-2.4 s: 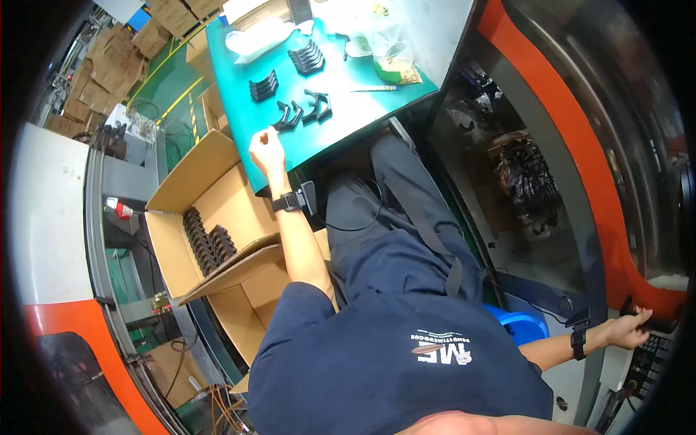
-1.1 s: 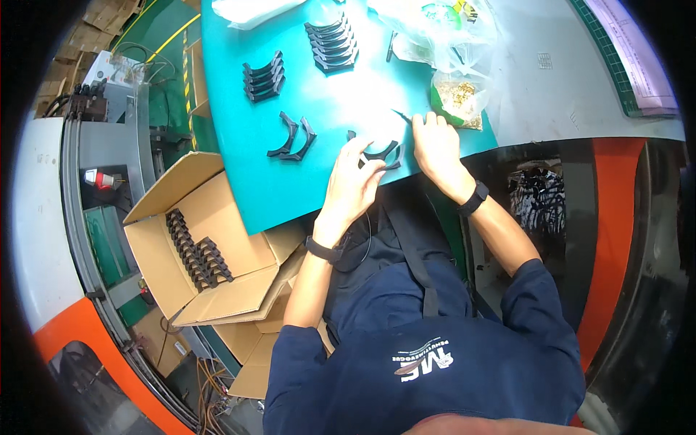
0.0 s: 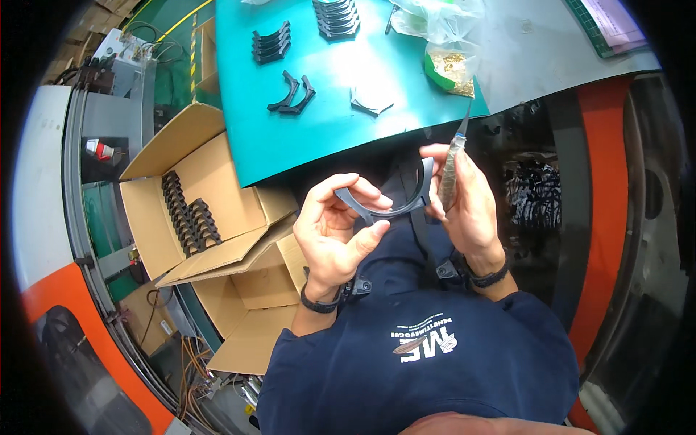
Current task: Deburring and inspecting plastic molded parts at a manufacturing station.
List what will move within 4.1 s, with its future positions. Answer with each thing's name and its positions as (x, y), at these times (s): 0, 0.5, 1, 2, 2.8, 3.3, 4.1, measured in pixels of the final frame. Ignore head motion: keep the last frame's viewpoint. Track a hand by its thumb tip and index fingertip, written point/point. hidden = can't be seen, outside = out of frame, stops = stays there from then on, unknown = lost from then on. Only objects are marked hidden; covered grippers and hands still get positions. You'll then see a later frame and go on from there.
deburring knife with wrapped handle: (454, 161) (463, 203) (464, 211) (472, 215) (439, 228) (459, 205) (448, 214)
curved black plastic part: (389, 211) (391, 229) (399, 230) (403, 222) (399, 216) (428, 205) (417, 202)
left hand: (388, 229)/(353, 173) (387, 244)/(349, 187) (355, 234)/(359, 199) (386, 230)/(368, 204) (377, 210)/(388, 182) (375, 218)/(386, 202) (391, 216)/(381, 189)
right hand: (463, 154)/(426, 150) (430, 214)/(425, 174) (419, 231)/(424, 199) (429, 238)/(428, 196) (403, 239)/(394, 231) (444, 194)/(421, 199) (415, 209)/(413, 195)

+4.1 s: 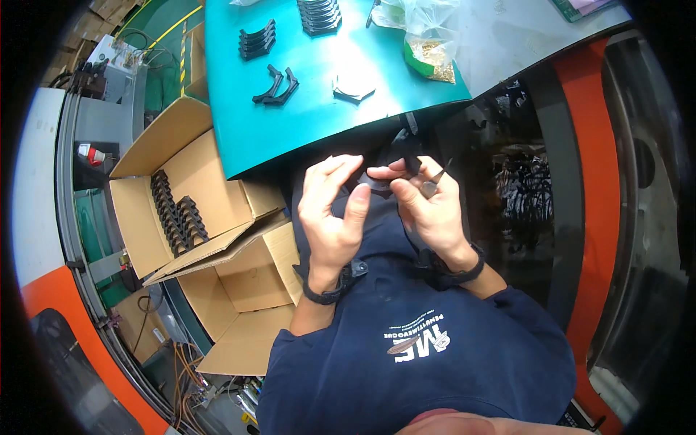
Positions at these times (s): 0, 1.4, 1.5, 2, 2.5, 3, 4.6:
deburring knife with wrapped handle: (432, 186) (401, 202) (400, 202) (399, 202) (397, 202) (398, 202) hidden
curved black plastic part: (398, 174) (337, 229) (337, 229) (336, 228) (334, 228) (336, 229) (323, 220)
left hand: (372, 187)/(361, 162) (365, 214)/(351, 217) (365, 214)/(353, 219) unknown
right hand: (397, 182)/(394, 169) (398, 215)/(401, 166) (396, 214)/(399, 166) (393, 215)/(398, 165) stops

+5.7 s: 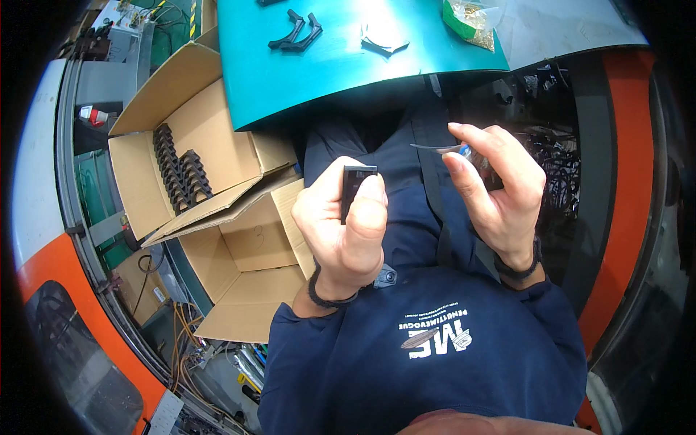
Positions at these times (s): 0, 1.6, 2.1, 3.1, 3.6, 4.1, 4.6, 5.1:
deburring knife with wrapped handle: (460, 150) hidden (437, 169) (415, 176) (412, 173) (412, 172) (411, 174) (413, 184)
left hand: (370, 179)/(376, 199) (396, 174)/(376, 187) (394, 170)/(379, 185) (370, 183)/(374, 189) (371, 180)/(371, 191) (371, 176)/(371, 188) (375, 175)/(371, 190) (385, 166)/(371, 187)

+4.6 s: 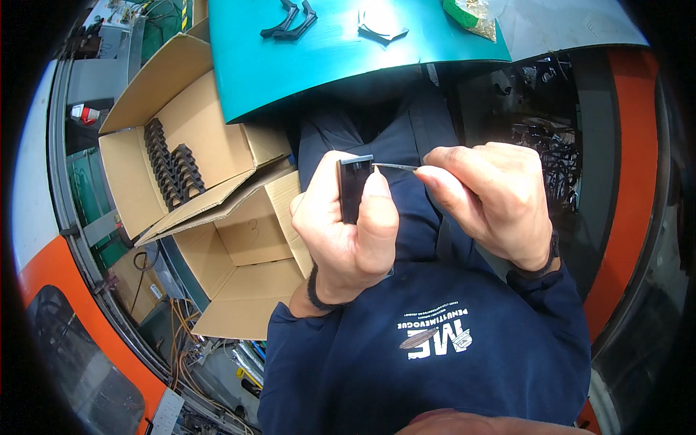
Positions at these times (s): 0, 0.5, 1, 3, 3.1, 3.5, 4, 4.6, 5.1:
deburring knife with wrapped handle: (413, 169) (416, 179) (465, 145) (507, 142) (508, 144) (508, 144) (517, 167) (487, 176) (492, 137)
curved black plastic part: (353, 186) (349, 189) (362, 143) outside stops
curved black plastic part: (381, 36) (381, 36) (381, 36) (438, 157) (438, 161) (438, 167) (432, 139) (413, 146) (462, 121)
left hand: (377, 171)/(371, 186) (388, 161)/(371, 183) (377, 131)/(382, 150) (434, 175)/(377, 89) (433, 179)/(375, 93) (428, 188)/(369, 100) (400, 152)/(362, 90) (409, 168)/(389, 100) (363, 129)/(405, 107)
right hand: (430, 179)/(441, 164) (433, 183)/(441, 172) (471, 148)/(471, 150) (460, 170)/(454, 89) (461, 177)/(455, 90) (469, 167)/(455, 96) (455, 168)/(465, 117) (423, 181)/(432, 140) (468, 123)/(449, 122)

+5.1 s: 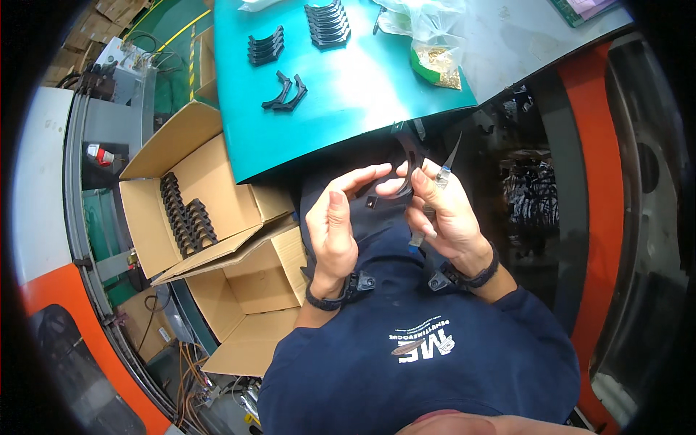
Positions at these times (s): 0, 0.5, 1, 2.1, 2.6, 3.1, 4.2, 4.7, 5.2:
deburring knife with wrapped handle: (440, 182) (418, 215) (394, 193) (381, 195) (395, 195) (432, 189) (432, 186) (435, 171) (439, 195)
curved black plastic part: (410, 174) (344, 172) (343, 203) (339, 194) (332, 202) (350, 117) (332, 52) stops
curved black plastic part: (296, 98) (296, 98) (296, 98) (296, 98) (296, 98) (296, 98) (298, 92) (383, 187) (371, 215)
left hand: (335, 190)/(370, 169) (354, 173)/(372, 166) (346, 208)/(360, 196) (340, 195)/(363, 201) (317, 194)/(350, 201) (362, 113)/(353, 126) (305, 103)/(297, 99) (382, 200)/(352, 161) (365, 228)/(321, 177)
right hand: (418, 174)/(405, 176) (379, 209)/(386, 177) (388, 199)/(396, 155) (373, 204)/(383, 164) (389, 203)/(397, 170) (427, 194)/(433, 175) (424, 186)/(428, 171) (408, 167)/(395, 164) (396, 215)/(389, 172)

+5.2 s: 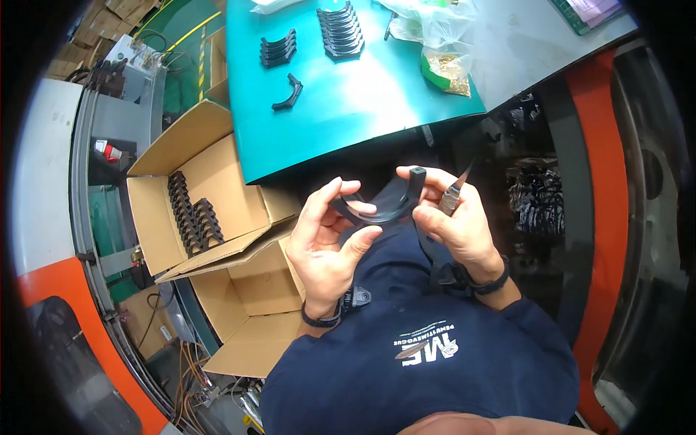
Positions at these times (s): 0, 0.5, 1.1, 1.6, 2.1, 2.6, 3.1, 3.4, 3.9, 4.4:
deburring knife with wrapped handle: (451, 198) (444, 215) (434, 222) (434, 186) (433, 195) (444, 200) (449, 208) (442, 204) (442, 203) (420, 199)
curved black plastic part: (386, 215) (371, 211) (347, 220) (393, 184) (379, 199) (380, 215) (379, 216) (367, 215) (368, 209) (309, 214)
left hand: (378, 229)/(336, 177) (352, 206)/(335, 183) (365, 233)/(349, 179) (365, 237)/(371, 176) (367, 231)/(378, 208) (379, 246)/(377, 227) (384, 255)/(373, 234) (352, 236)/(361, 221) (344, 227)/(361, 212) (332, 219)/(340, 210)
right hand: (409, 217)/(403, 174) (416, 219)/(398, 189) (387, 234)/(386, 206) (411, 183)/(397, 185) (412, 183)/(388, 196) (418, 203)/(396, 185) (427, 225)/(402, 184) (406, 214)/(400, 192) (403, 208)/(403, 197) (397, 201)/(388, 198)

